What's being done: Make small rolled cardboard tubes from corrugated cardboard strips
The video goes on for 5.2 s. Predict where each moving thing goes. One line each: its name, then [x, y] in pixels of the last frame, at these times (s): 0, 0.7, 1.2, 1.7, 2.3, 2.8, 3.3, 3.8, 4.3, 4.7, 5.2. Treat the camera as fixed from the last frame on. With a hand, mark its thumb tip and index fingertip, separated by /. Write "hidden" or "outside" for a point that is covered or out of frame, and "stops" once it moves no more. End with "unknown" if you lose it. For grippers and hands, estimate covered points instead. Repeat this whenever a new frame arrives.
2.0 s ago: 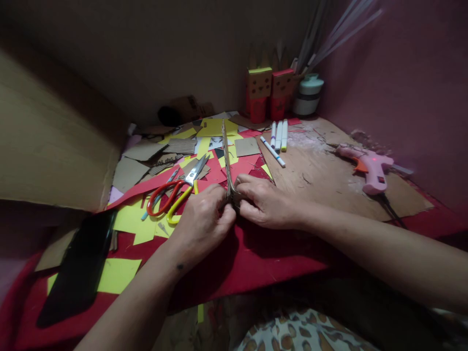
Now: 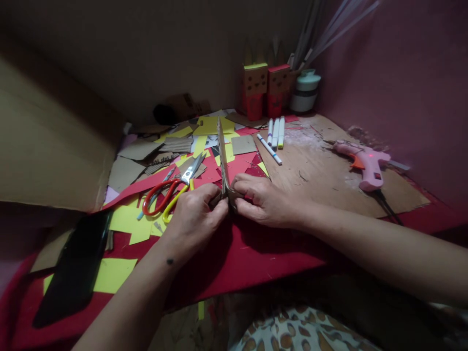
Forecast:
corrugated cardboard strip: [223, 161] [225, 160] [214, 163] [220, 161] [216, 147] [215, 143] [207, 147] [202, 150] [211, 157] [207, 161] [206, 147]
left hand: [224, 201]/[217, 213] [220, 201]/[215, 211] [220, 200]/[212, 211] [222, 202]/[224, 179] [218, 196]/[226, 188] [221, 188]/[224, 176] [220, 179]/[219, 165] [225, 184]/[224, 171] [230, 187]/[230, 170] [233, 183]/[234, 171] [233, 186]/[239, 179]
right hand: [238, 201]/[247, 205] [234, 209]/[241, 206] [239, 199]/[242, 202] [232, 203]/[235, 209] [238, 192]/[232, 196] [231, 187]/[223, 190] [224, 180]/[206, 176] [222, 175]/[208, 174] [225, 182]/[209, 181] [226, 175]/[212, 177] [228, 165]/[223, 165]

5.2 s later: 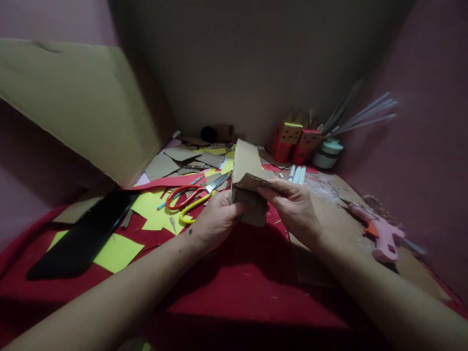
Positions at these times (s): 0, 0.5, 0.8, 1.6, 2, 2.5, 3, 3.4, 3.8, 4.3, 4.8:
corrugated cardboard strip: [248, 169] [254, 172] [256, 185] [250, 184] [259, 183] [255, 176] [256, 178] [267, 180] [265, 184] [261, 184] [273, 178]
thin cardboard liner strip: [251, 208] [252, 222] [253, 220] [248, 226] [252, 226] [249, 229] [249, 233] [249, 227] [247, 237] [249, 233] [245, 233]
left hand: [260, 206]/[266, 203] [262, 204]/[267, 200] [265, 206]/[269, 205] [261, 212]/[265, 208] [264, 216]/[270, 211] [260, 211]/[265, 201] [260, 208]/[265, 199] [261, 211]/[259, 214] [255, 209]/[260, 206] [261, 210]/[264, 197] [257, 213]/[258, 211]
right hand: [259, 188]/[254, 187] [253, 203]/[240, 196] [258, 196]/[253, 205] [254, 209]/[241, 200] [263, 193]/[264, 204] [254, 210]/[240, 197] [256, 209]/[240, 196] [260, 190]/[256, 189] [259, 196]/[255, 197] [252, 201]/[243, 194] [257, 192]/[257, 181]

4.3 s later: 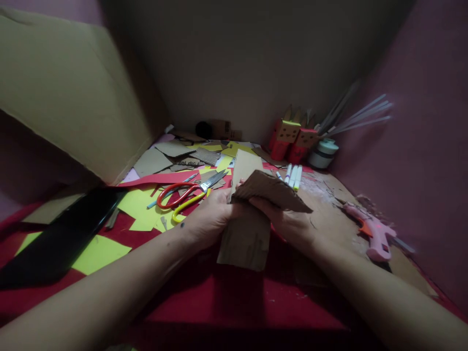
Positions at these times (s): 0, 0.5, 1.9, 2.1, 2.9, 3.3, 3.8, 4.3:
corrugated cardboard strip: [260, 183] [271, 177] [284, 166] [290, 166] [289, 179] [291, 156] [284, 165] [277, 181]
thin cardboard liner strip: [246, 234] [242, 234] [241, 243] [242, 248] [235, 266] [234, 264] [241, 266] [239, 263]
left hand: [259, 210]/[262, 196] [255, 214]/[256, 212] [260, 220]/[259, 220] [262, 223]/[261, 225] [253, 214]/[260, 211] [254, 225]/[253, 227] [255, 211]/[257, 212] [252, 201]/[254, 208]
right hand: [250, 201]/[240, 193] [255, 191]/[255, 180] [266, 183]/[261, 172] [272, 176]/[267, 164] [249, 204]/[246, 197] [258, 188]/[254, 177] [249, 196]/[245, 189] [255, 203]/[251, 204]

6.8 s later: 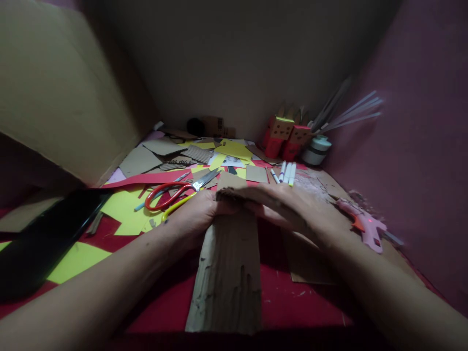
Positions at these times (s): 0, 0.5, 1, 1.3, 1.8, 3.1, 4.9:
corrugated cardboard strip: [256, 192] [267, 181] [266, 176] [258, 199] [272, 157] [288, 140] [325, 181]
thin cardboard liner strip: [228, 265] [227, 268] [225, 271] [224, 271] [217, 272] [226, 266] [242, 255]

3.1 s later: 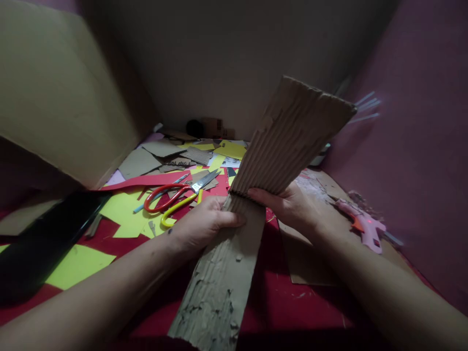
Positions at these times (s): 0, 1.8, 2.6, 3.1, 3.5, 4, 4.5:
corrugated cardboard strip: [287, 141] [324, 181] [342, 162] [300, 130] [312, 126] [297, 139] [291, 154]
thin cardboard liner strip: [225, 268] [242, 257] [236, 256] [243, 257] [238, 254] [233, 255] [223, 246]
left hand: [250, 222]/[248, 219] [259, 199]/[263, 194] [247, 216]/[256, 213] [251, 209]/[257, 208] [255, 214]/[265, 216] [253, 203]/[253, 206] [253, 208]/[258, 207]
right hand: [250, 193]/[246, 187] [258, 187]/[246, 191] [246, 194]/[249, 182] [253, 182]/[251, 176] [270, 162]/[262, 159] [266, 169]/[260, 160] [280, 155]/[276, 147]

